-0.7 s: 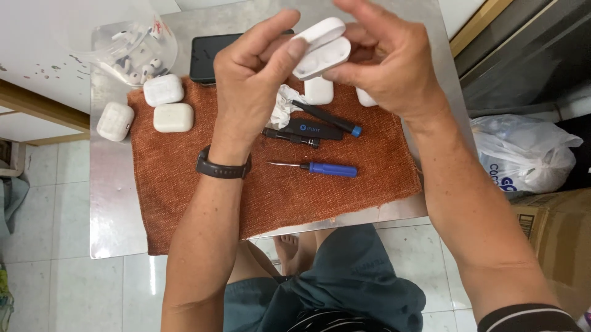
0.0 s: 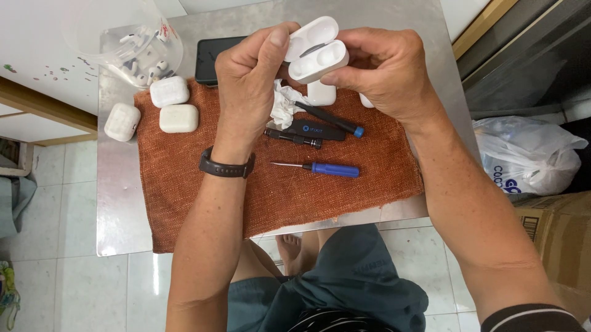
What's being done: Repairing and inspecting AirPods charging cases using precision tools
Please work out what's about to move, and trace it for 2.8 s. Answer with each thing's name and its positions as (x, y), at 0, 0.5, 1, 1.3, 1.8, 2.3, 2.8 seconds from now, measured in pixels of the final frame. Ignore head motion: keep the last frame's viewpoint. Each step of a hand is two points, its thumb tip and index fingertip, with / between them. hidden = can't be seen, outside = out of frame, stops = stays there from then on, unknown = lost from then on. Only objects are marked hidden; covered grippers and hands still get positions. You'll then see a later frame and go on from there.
white AirPods Pro charging case: (316, 51) (323, 47) (332, 46) (369, 57) (366, 58) (363, 59) (360, 60)
white AirPods Pro charging case: (367, 101) (367, 101) (367, 101) (390, 87) (360, 65) (311, 64) (283, 35)
left hand: (282, 34)/(300, 31) (288, 46)/(311, 40) (329, 48)/(328, 29) (359, 46)/(361, 54) (344, 98)/(345, 41) (309, 81)/(306, 40) (275, 52)/(260, 16)
right hand: (319, 80)/(324, 44) (326, 67)/(330, 33) (383, 50)/(410, 58) (377, 95)/(384, 81) (351, 80)/(341, 43) (320, 84)/(317, 50) (384, 54)/(391, 46)

